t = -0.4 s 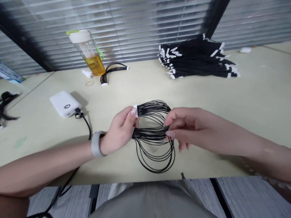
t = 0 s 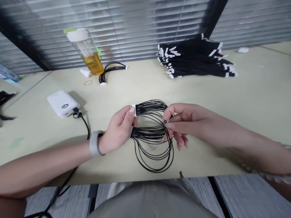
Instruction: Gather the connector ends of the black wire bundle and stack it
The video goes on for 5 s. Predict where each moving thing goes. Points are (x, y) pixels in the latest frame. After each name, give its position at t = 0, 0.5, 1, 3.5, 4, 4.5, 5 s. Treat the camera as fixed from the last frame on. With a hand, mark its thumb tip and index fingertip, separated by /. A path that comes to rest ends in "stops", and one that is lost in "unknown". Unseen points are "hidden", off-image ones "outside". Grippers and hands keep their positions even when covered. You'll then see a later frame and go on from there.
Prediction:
black wire bundle with white connectors at both ends: (154, 131) (153, 127) (158, 138) hidden outside outside outside
left hand: (136, 107)/(135, 124) (136, 106)/(135, 121) (141, 116)/(139, 130) unknown
right hand: (165, 125)/(166, 124) (165, 136)/(166, 123) (156, 134)/(158, 89) unknown

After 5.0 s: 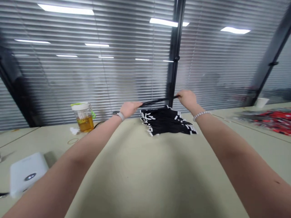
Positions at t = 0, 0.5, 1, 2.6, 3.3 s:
black wire bundle with white connectors at both ends: (158, 101) (159, 110) hidden hidden hidden
black wire bundle with a white connector and loose ends: hidden hidden hidden outside (137, 104)
left hand: (138, 108)/(143, 106) (148, 115)/(148, 112) (138, 114)/(140, 103) outside (122, 132)/(118, 145)
right hand: (174, 99)/(175, 97) (170, 109)/(171, 106) (164, 117)/(165, 113) (164, 118)/(165, 115) (119, 89)/(110, 101)

